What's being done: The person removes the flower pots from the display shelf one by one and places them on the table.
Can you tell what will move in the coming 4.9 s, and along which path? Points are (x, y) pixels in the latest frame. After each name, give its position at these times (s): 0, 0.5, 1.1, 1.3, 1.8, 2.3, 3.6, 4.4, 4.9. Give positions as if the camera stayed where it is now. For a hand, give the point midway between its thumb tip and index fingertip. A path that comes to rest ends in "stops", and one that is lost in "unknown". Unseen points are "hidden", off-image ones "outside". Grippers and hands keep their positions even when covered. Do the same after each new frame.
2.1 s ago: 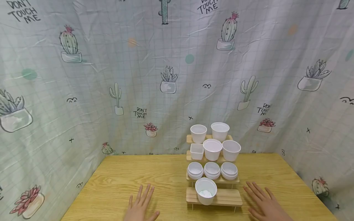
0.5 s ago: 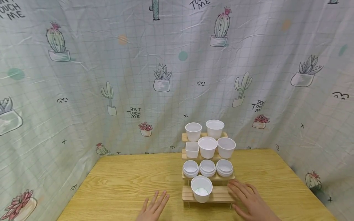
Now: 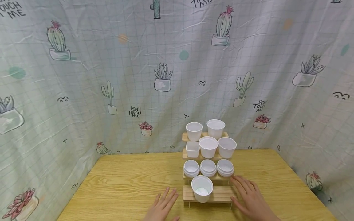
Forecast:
white tapered round flower pot: (202, 188) (202, 188) (202, 188) (202, 188) (203, 189) (202, 189) (200, 191) (198, 193) (193, 194)
left hand: (178, 206) (189, 202) (199, 200) (199, 200) (199, 199) (207, 193) (210, 198) (208, 200) (203, 200)

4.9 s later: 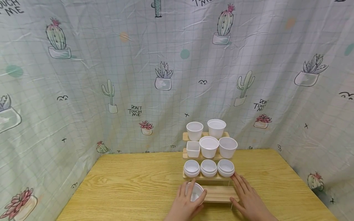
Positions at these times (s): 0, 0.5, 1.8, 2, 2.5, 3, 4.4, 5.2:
white tapered round flower pot: (194, 194) (185, 194) (165, 181) (163, 177) (163, 169) (164, 162) (166, 159) (167, 162)
left hand: (203, 201) (195, 199) (174, 181) (171, 177) (169, 169) (171, 163) (172, 157) (173, 159)

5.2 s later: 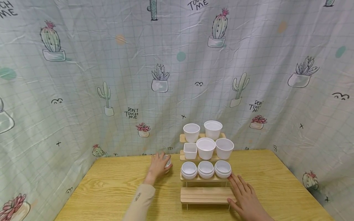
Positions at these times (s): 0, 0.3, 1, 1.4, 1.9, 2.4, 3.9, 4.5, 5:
left hand: (170, 161) (171, 161) (171, 162) (171, 161) (172, 159) (174, 165) (199, 177) (197, 172) (197, 173)

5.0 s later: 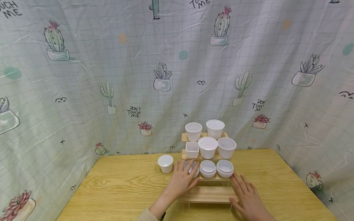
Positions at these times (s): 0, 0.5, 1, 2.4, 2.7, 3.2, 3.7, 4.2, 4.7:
white squat round flower pot: (191, 169) (191, 169) (190, 171) (175, 177) (169, 180) (161, 180) (152, 175) (146, 168) (143, 166)
left hand: (198, 172) (197, 173) (196, 173) (183, 180) (176, 184) (169, 183) (158, 176) (151, 171) (149, 167)

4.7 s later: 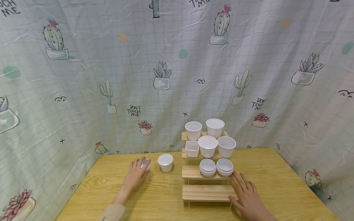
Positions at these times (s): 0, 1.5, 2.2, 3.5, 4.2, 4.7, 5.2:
left hand: (149, 166) (148, 162) (152, 164) (152, 165) (162, 171) (171, 175) (187, 177)

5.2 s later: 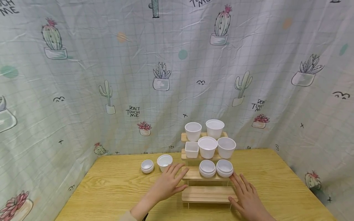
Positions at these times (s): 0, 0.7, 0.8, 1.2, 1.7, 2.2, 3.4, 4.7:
white squat round flower pot: (207, 168) (207, 168) (207, 168) (208, 169) (208, 168) (206, 170) (185, 176) (164, 172)
left hand: (187, 178) (207, 177) (209, 176) (212, 174) (214, 173) (212, 173) (191, 179) (170, 174)

